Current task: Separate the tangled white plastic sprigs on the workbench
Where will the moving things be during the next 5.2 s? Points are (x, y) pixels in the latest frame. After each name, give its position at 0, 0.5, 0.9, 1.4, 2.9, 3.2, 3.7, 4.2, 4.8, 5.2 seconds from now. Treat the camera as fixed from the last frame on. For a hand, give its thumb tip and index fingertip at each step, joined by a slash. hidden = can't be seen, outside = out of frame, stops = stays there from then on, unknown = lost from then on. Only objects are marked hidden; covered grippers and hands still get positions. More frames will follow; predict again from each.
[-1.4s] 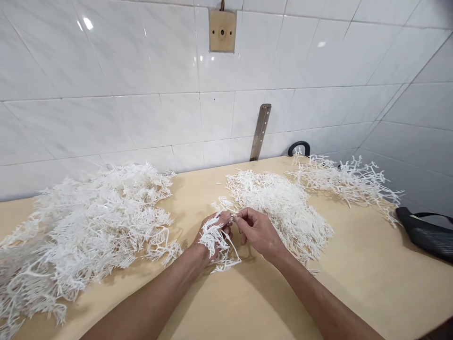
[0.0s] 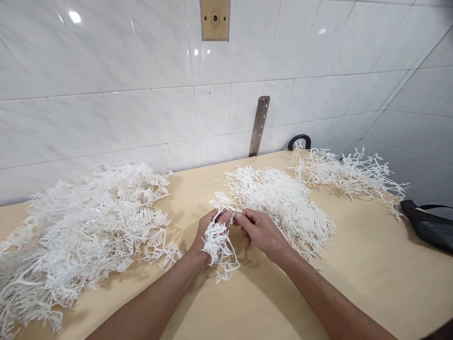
right hand: (236, 214)/(238, 227) (241, 209)/(243, 222) (238, 215)/(238, 221) (239, 218)/(239, 223) (236, 220)/(237, 225) (257, 208)/(255, 211) (240, 210)/(239, 215) (230, 217)/(233, 225) (234, 219)/(236, 228) (235, 220)/(238, 230)

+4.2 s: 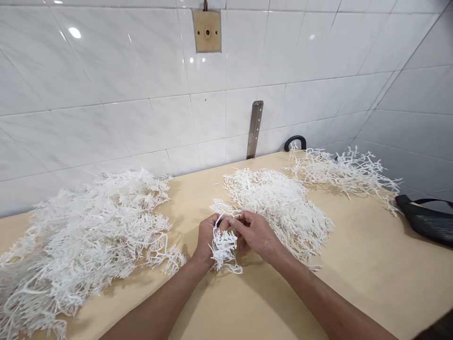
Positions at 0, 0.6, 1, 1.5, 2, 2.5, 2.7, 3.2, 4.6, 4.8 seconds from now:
white plastic sprig cluster: (224, 246) (222, 245) (225, 247) (217, 243) (215, 242) (213, 242) (210, 241) stops
left hand: (235, 218)/(231, 224) (236, 219)/(234, 220) (233, 218)/(227, 229) (232, 216)/(226, 221) (226, 215)/(222, 220) (226, 216)/(224, 222) (225, 215)/(223, 218) (227, 215)/(222, 224) unknown
right hand: (230, 219)/(233, 227) (234, 221)/(236, 230) (235, 222)/(238, 232) (232, 223)/(235, 229) (229, 223)/(233, 231) (236, 224)/(235, 229) (250, 216)/(248, 220) (228, 224)/(228, 229) (231, 219)/(233, 224) (234, 221)/(233, 223)

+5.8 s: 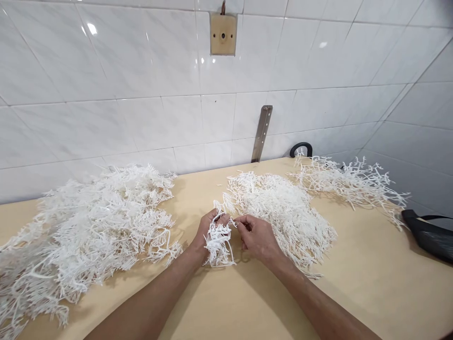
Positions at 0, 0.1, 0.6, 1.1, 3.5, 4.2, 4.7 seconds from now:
white plastic sprig cluster: (219, 242) (221, 243) (216, 244) (224, 248) (222, 246) (231, 247) (231, 248)
left hand: (236, 218)/(225, 222) (240, 221)/(227, 224) (235, 226)/(228, 229) (245, 232)/(233, 231) (241, 221)/(234, 230) stops
right hand: (238, 223)/(233, 226) (239, 223)/(235, 225) (240, 222)/(235, 226) (238, 223)/(234, 229) (248, 216)/(248, 216) (248, 213)/(246, 219) (245, 213)/(246, 222)

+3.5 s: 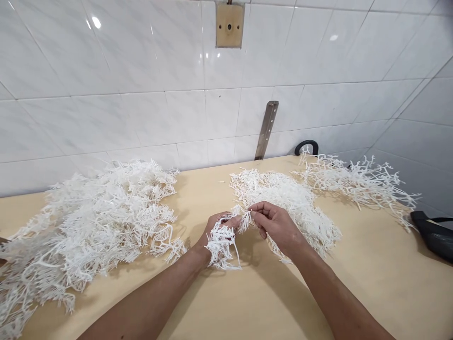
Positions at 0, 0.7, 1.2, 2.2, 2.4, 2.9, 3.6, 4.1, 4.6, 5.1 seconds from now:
white plastic sprig cluster: (224, 242) (233, 243) (233, 244) (232, 244) (232, 244) (232, 244) (232, 245) (230, 240) stops
right hand: (251, 213)/(250, 213) (251, 210)/(249, 216) (248, 209)/(248, 219) (247, 211)/(244, 216) (247, 211)/(245, 215) (246, 212)/(245, 217) (246, 212)/(243, 216) (245, 211)/(241, 215) (245, 213)/(243, 219) (245, 214)/(243, 220)

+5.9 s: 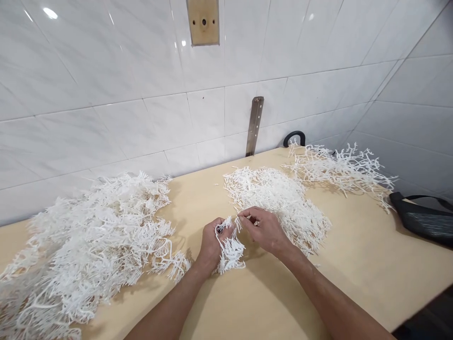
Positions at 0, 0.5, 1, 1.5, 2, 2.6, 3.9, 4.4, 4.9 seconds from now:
right hand: (243, 218)/(239, 220) (240, 220)/(237, 224) (241, 220)/(238, 218) (243, 220)/(238, 222) (246, 217)/(244, 222) (252, 212)/(252, 215) (246, 220)/(243, 227) (260, 208)/(259, 210) (241, 221)/(238, 223)

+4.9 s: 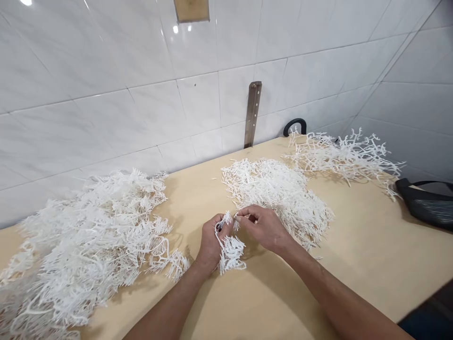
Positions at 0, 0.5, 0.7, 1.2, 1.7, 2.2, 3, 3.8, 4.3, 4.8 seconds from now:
white plastic sprig cluster: (231, 248) (231, 248) (232, 249) (235, 248) (230, 246) (233, 248) (234, 253) (235, 256) (231, 250) (233, 254)
right hand: (239, 217)/(236, 218) (241, 219)/(238, 221) (242, 219)/(238, 220) (244, 216)/(242, 220) (268, 197)/(265, 197) (241, 219)/(238, 223) (242, 224)/(239, 228) (253, 211)/(251, 216) (243, 214)/(240, 214) (241, 222)/(240, 229)

